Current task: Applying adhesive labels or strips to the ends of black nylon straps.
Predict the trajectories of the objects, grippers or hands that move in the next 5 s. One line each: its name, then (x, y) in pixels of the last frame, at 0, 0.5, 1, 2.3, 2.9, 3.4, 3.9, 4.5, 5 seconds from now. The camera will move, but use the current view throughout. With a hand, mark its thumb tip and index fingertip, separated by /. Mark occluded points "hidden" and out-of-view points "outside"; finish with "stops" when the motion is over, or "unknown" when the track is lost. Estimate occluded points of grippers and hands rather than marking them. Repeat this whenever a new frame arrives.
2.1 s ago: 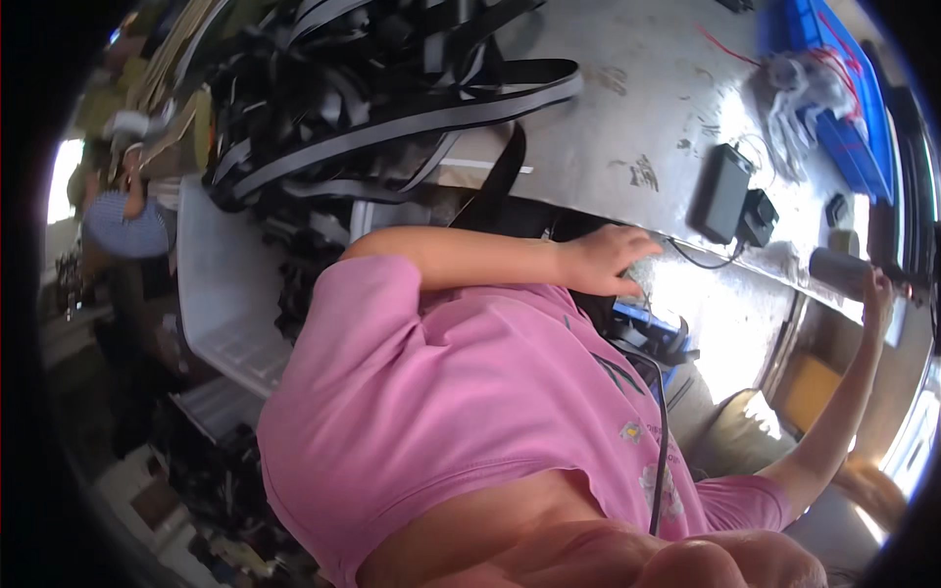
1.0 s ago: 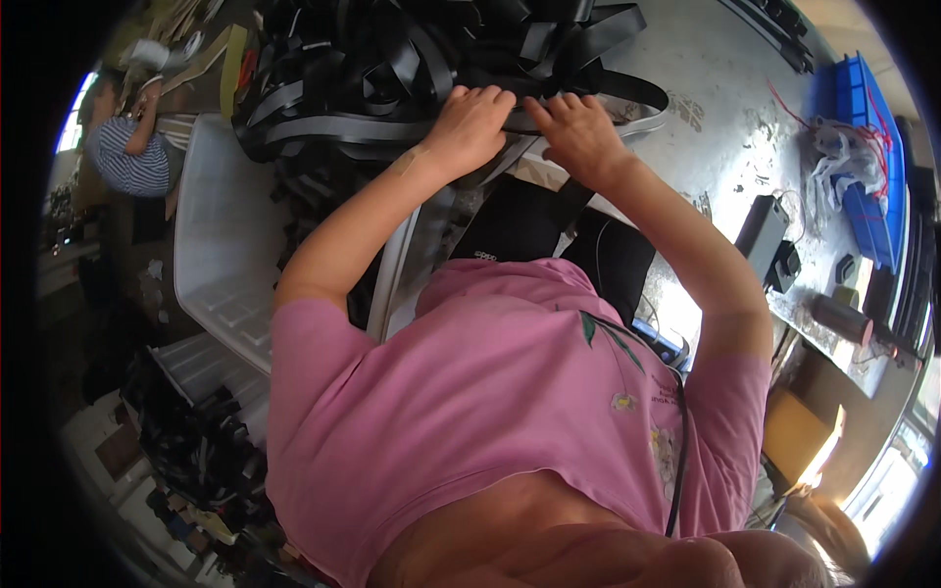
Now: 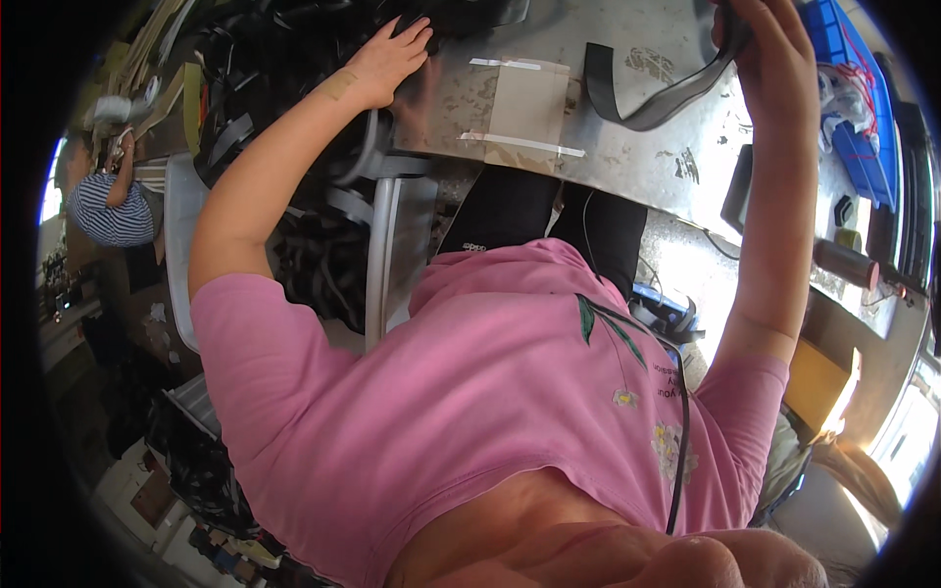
black nylon strap with grey stripe: (731, 29) (735, 104) (745, 139) (738, 123) (728, 136) (729, 126) (733, 115) (726, 127) (727, 125)
left hand: (394, 93)/(425, 51) (481, 94)/(488, 64) (513, 132)/(528, 118) (560, 222)/(562, 192) (503, 123)/(496, 106) (553, 180)/(547, 126) (553, 178)/(546, 124) (553, 176)/(545, 126) (528, 141)/(527, 104)
right hand: outside (748, 81)/(745, 88) (614, 149)/(605, 120) (618, 194)/(621, 177) (596, 149)/(603, 142) (591, 137)/(603, 137) (589, 134)/(605, 130) (567, 117)/(574, 120) (568, 118)/(574, 121)

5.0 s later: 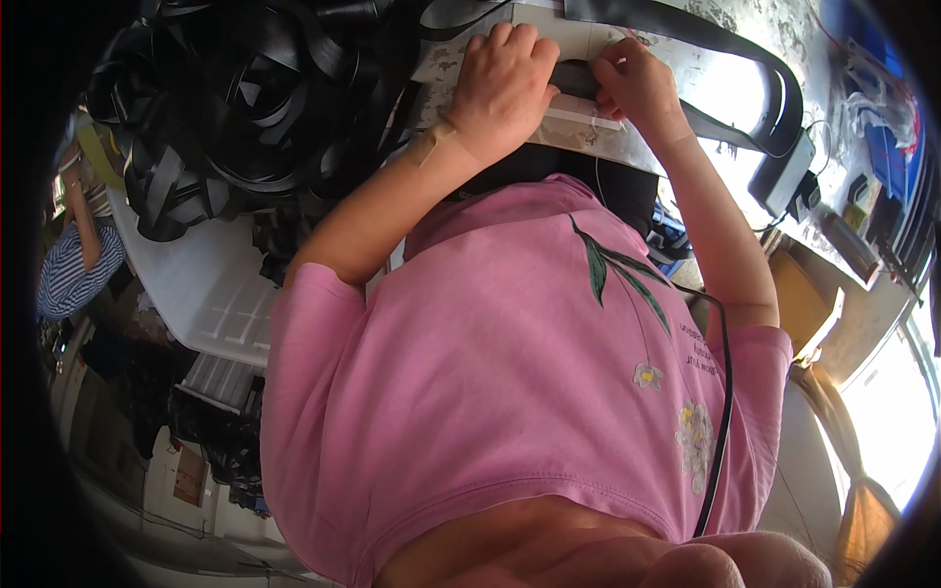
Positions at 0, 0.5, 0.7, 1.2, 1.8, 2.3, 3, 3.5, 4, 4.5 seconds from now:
black nylon strap with grey stripe: (788, 125) (791, 129) (792, 133) (791, 135) (791, 131) (792, 141) (782, 167) (766, 182) stops
left hand: (547, 94)/(547, 48) (595, 105)/(584, 88) (585, 111)/(584, 72) (587, 123)/(585, 72) (589, 138)/(594, 74) (601, 24)/(624, 2) (546, 86)/(561, 61) (534, 94)/(548, 59) (543, 95)/(555, 59) (546, 74)/(546, 37)
right hand: (597, 65)/(602, 67) (595, 62)/(599, 63) (609, 65)/(604, 57) (625, 91)/(659, 63) (626, 87)/(658, 59) (570, 126)/(602, 64) (615, 121)/(625, 73) (600, 126)/(616, 75) (611, 80)/(623, 59) (598, 41)/(605, 42)

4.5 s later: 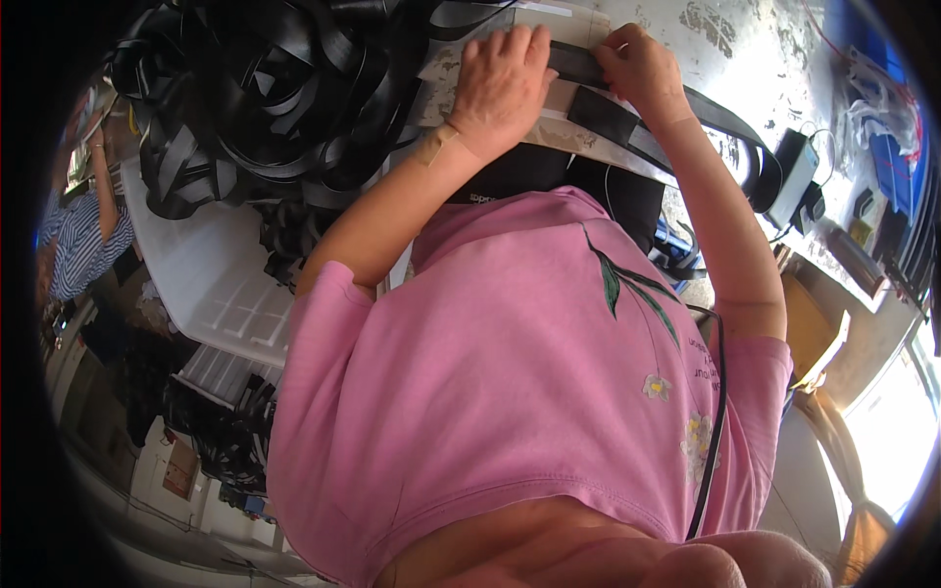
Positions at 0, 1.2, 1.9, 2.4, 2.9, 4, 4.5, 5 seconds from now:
black nylon strap with grey stripe: (766, 179) (769, 187) (768, 182) (762, 200) (752, 75) hidden hidden hidden
black nylon strap with grey stripe: hidden hidden hidden hidden hidden (739, 39) (733, 95) (736, 111)
black nylon strap with grey stripe: hidden hidden hidden hidden hidden outside (622, 27) outside
left hand: (548, 79)/(548, 42) (596, 110)/(589, 60) (598, 126)/(599, 63) (574, 94)/(593, 55) outside outside (594, 61)/(642, 57) outside
right hand: (600, 48)/(607, 50) (636, 78)/(657, 50) (625, 86)/(651, 55) (578, 157)/(601, 94) (770, 109)/(780, 90) (756, 53)/(758, 45) (688, 136)/(671, 86) (700, 98)/(676, 51)

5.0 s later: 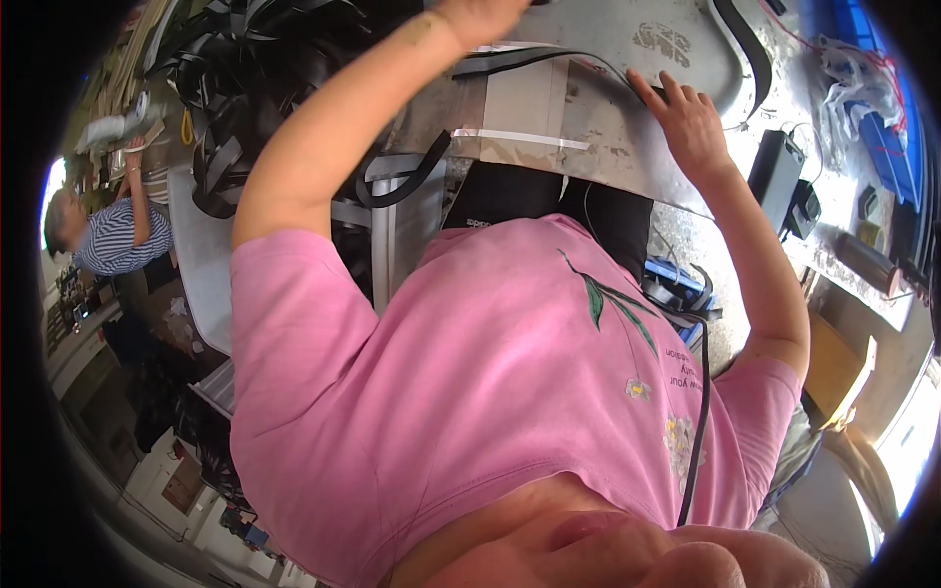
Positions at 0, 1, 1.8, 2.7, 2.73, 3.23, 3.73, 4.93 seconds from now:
black nylon strap with grey stripe: (698, 115) (731, 146) (725, 137) (734, 142) (734, 141) (735, 151) (737, 149) (701, 203)
left hand: outside (565, 158)/(558, 101) (530, 114)/(519, 77) (570, 135)/(559, 91) (570, 135)/(559, 92) (564, 143)/(563, 94) (562, 149)/(565, 99) (568, 143)/(558, 85)
right hand: (665, 111)/(630, 70) (682, 130)/(664, 95) (566, 85)/(575, 85) (609, 72)/(606, 67) (609, 80)/(611, 71) (603, 114)/(623, 87) (558, 153)/(568, 92) (643, 117)/(641, 104)

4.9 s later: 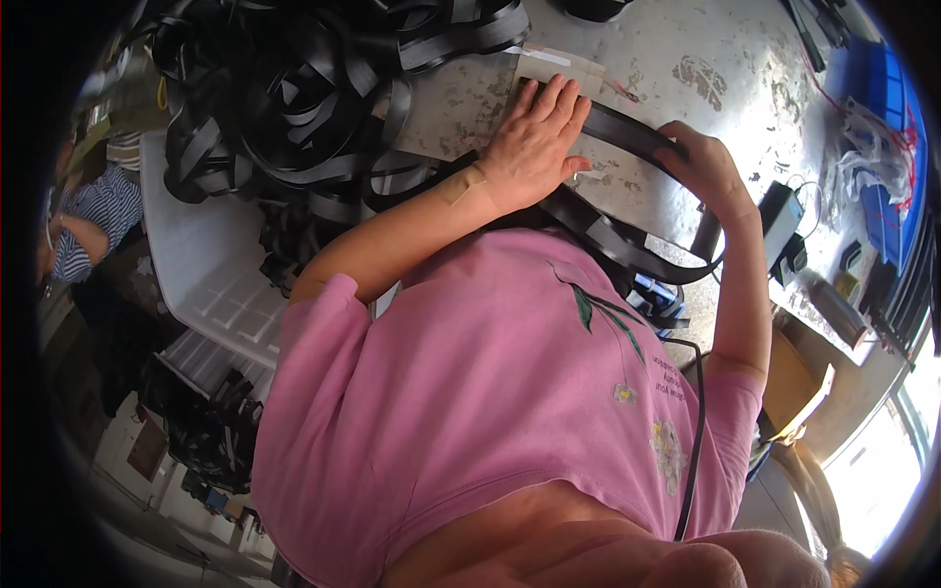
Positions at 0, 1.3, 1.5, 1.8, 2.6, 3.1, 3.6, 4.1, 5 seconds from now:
black nylon strap with grey stripe: (703, 253) (724, 236) (726, 238) (726, 236) (728, 240) (728, 241) (728, 242) (729, 241) outside
left hand: (585, 166)/(589, 105) (561, 140)/(560, 87) (540, 119)/(544, 85) (573, 121)/(562, 93) (582, 157)/(585, 109) (584, 166)/(590, 115) (580, 163)/(593, 116) (579, 142)/(594, 115) outside
right hand: (665, 152)/(665, 137) (595, 101)/(604, 102) (593, 103)/(602, 104) (594, 103)/(601, 105) (637, 121)/(651, 100) (624, 130)/(658, 100) (595, 148)/(619, 107) (553, 225)/(562, 170) (828, 69)/(817, 62)

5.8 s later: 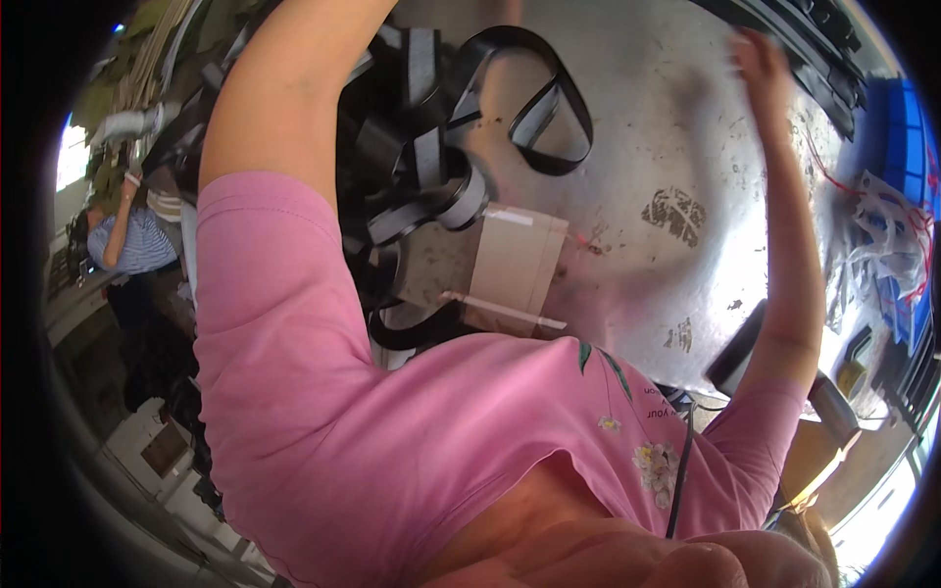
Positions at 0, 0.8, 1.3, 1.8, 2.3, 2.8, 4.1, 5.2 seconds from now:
black nylon strap with grey stripe: (537, 100) (747, 231) (697, 275) (647, 295) (669, 371) (658, 403) (697, 362) (693, 378)
left hand: outside (612, 243)/(614, 201) (645, 217)/(637, 212) (610, 311)/(609, 310) (639, 347)/(638, 355) (562, 329)/(575, 304) (553, 311)/(560, 266) (540, 283)/(534, 260)
right hand: (739, 53)/(751, 42) (736, 243)/(764, 211) (733, 266)/(739, 250) (728, 210)/(750, 231) (675, 183)/(703, 170) (627, 306)/(609, 278) (617, 285)/(620, 269) (568, 244)/(581, 245)

